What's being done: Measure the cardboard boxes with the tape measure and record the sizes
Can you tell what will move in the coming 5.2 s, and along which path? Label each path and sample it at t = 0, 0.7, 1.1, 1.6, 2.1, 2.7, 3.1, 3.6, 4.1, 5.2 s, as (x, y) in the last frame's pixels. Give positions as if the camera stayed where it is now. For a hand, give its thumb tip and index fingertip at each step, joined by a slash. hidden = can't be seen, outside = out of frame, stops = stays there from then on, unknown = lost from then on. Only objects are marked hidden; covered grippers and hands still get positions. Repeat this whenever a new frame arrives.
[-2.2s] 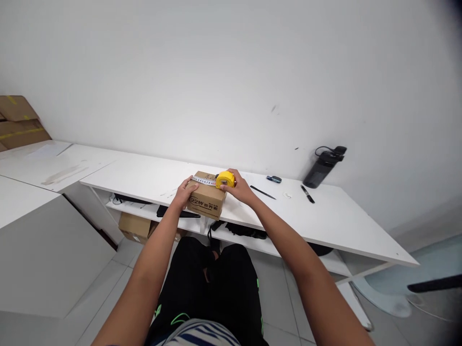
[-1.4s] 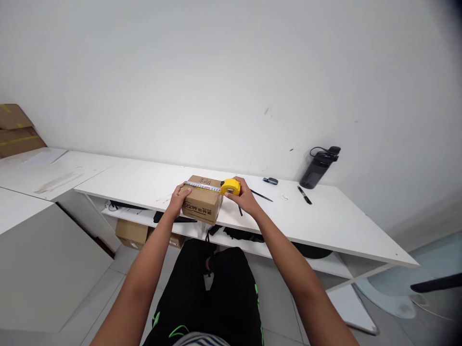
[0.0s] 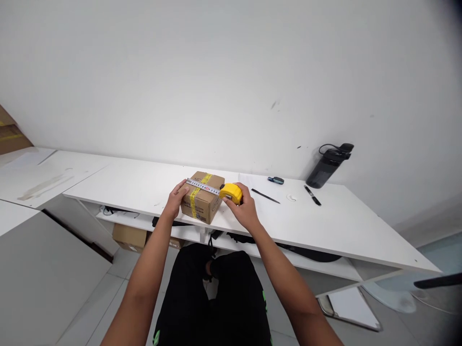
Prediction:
yellow tape measure: (231, 193) (234, 196) (230, 194) (245, 186) (240, 185) (219, 178) (199, 174) (181, 177) (224, 186) (224, 186)
left hand: (189, 187)/(187, 180) (191, 188)/(193, 180) (191, 187)/(192, 180) (177, 210)/(181, 210) (171, 186)/(180, 189) (176, 189)/(170, 180) (178, 190)/(175, 181) (178, 190)/(176, 182) (177, 188)/(178, 181) (176, 188)/(172, 180)
right hand: (225, 199)/(232, 185) (226, 201)/(235, 189) (223, 199)/(231, 186) (239, 189)/(249, 179) (234, 191)/(242, 177) (215, 186)/(218, 171) (195, 175)/(202, 166) (177, 180)/(184, 171) (218, 193)/(225, 182) (217, 192)/(224, 181)

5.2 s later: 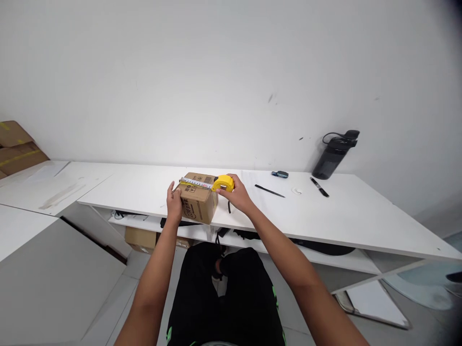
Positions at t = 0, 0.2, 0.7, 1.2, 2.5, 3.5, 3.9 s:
small cardboard box with yellow tape: (198, 198) (198, 197) (202, 189) (203, 187) (204, 177) stops
yellow tape measure: (224, 184) (241, 182) (258, 229) (257, 241) (253, 181) stops
thin black pen: (269, 190) (269, 190) (269, 190) (269, 190) (271, 179) (281, 197) (282, 197)
left hand: (179, 188)/(175, 181) (178, 188)/(171, 182) (187, 180)/(186, 175) (188, 179)/(186, 174) (258, 177)/(254, 179) stops
right hand: (217, 190)/(224, 178) (233, 186)/(244, 176) (257, 226)/(251, 221) (256, 237)/(256, 236) (282, 185)/(279, 187) (265, 196)/(265, 204) (266, 194)/(266, 204)

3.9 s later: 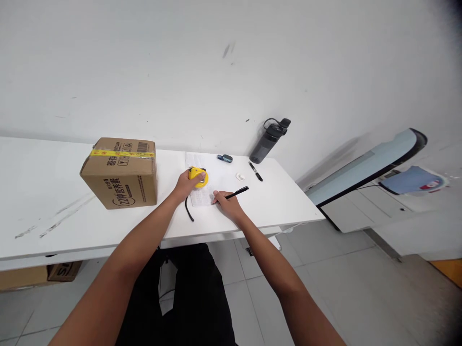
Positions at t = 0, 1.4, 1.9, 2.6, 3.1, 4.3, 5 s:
yellow tape measure: (199, 178) (198, 177) (197, 178) (198, 177) (199, 177) (198, 179) (180, 240)
thin black pen: (232, 195) (232, 195) (234, 194) (233, 194) (232, 193) (238, 199) (229, 238)
white sheet of paper: (210, 184) (210, 184) (210, 184) (210, 184) (210, 184) (210, 184) (195, 220)
left hand: (205, 173)/(201, 174) (205, 173)/(200, 174) (205, 173)/(200, 174) (205, 173)/(200, 174) (205, 173)/(201, 174) (206, 175)/(201, 175) (192, 249)/(176, 236)
right hand: (214, 192)/(213, 204) (216, 193)/(217, 204) (216, 192)/(216, 204) (217, 191)/(217, 203) (217, 191)/(219, 203) (224, 185)/(220, 194) (208, 213)/(206, 207)

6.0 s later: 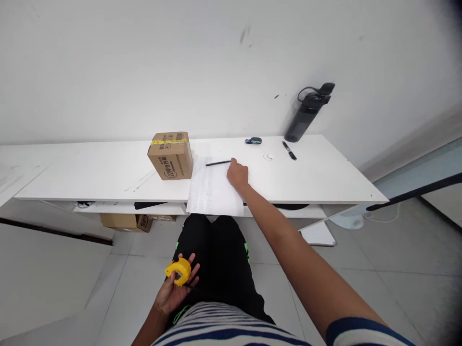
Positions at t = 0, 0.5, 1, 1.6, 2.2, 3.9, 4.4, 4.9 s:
small cardboard box with yellow tape: (171, 156) (171, 156) (171, 156) (171, 156) (168, 160) (174, 167) (174, 167) (174, 161)
yellow tape measure: (179, 271) (168, 217) (163, 170) (177, 171) (196, 138) (156, 134) (154, 139) (180, 162)
thin black pen: (219, 162) (204, 150) stops
left hand: (174, 269)/(180, 254) (156, 212)/(169, 205) (139, 168)/(169, 157) (157, 176)/(159, 179) (153, 143)/(145, 149) (141, 133)/(150, 142) (146, 132)/(157, 145) (157, 134)/(156, 146)
right hand: (233, 166)/(233, 160) (230, 167)/(231, 161) (202, 166)/(204, 145) (176, 186)/(170, 167) (192, 142)/(197, 129) (152, 139)/(159, 132) (152, 141)/(154, 133) (176, 167)/(179, 153)

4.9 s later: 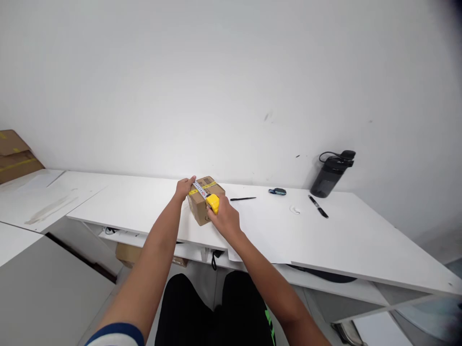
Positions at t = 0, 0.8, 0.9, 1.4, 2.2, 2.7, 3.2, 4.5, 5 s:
small cardboard box with yellow tape: (204, 200) (206, 199) (206, 200) (207, 200) (207, 199) (203, 201) (204, 205) (183, 214) (215, 204)
yellow tape measure: (213, 203) (211, 216) (211, 216) (211, 222) (213, 230) (210, 198) (194, 182) (189, 190) (231, 169)
left hand: (196, 176)/(192, 185) (197, 177)/(194, 182) (197, 177)/(194, 182) (197, 177)/(194, 181) (198, 176)/(194, 182) (195, 178)/(192, 183) (186, 175)/(192, 184) (187, 220)/(169, 202) (215, 203)/(212, 194)
right hand: (209, 207)/(213, 195) (208, 222)/(214, 215) (209, 222)/(213, 215) (210, 228)/(213, 220) (210, 233)/(215, 223) (204, 201)/(210, 192) (191, 183)/(198, 180) (184, 190)/(191, 188) (223, 172)/(230, 171)

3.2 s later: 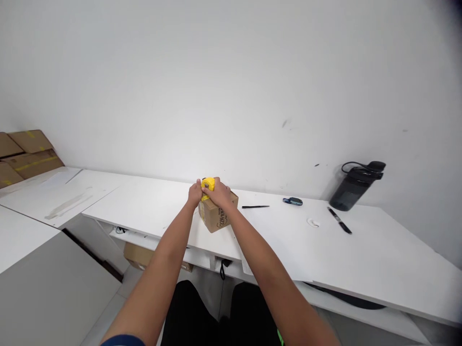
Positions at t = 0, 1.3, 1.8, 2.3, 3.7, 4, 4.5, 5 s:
small cardboard box with yellow tape: (217, 210) (197, 218) (229, 211) hidden (197, 210) (196, 216) (199, 213) (198, 213)
yellow tape measure: (207, 186) (202, 194) (246, 175) (216, 191) (204, 191) (185, 197) (203, 193) (209, 194)
left hand: (199, 178)/(204, 188) (200, 225)/(182, 206) (229, 209)/(225, 200) unknown
right hand: (204, 187)/(211, 184) (197, 194)/(204, 193) (239, 178)/(245, 177) (217, 199)/(221, 190) (200, 190)/(206, 189) (183, 201)/(186, 195) (205, 202)/(207, 193) (209, 203)/(212, 195)

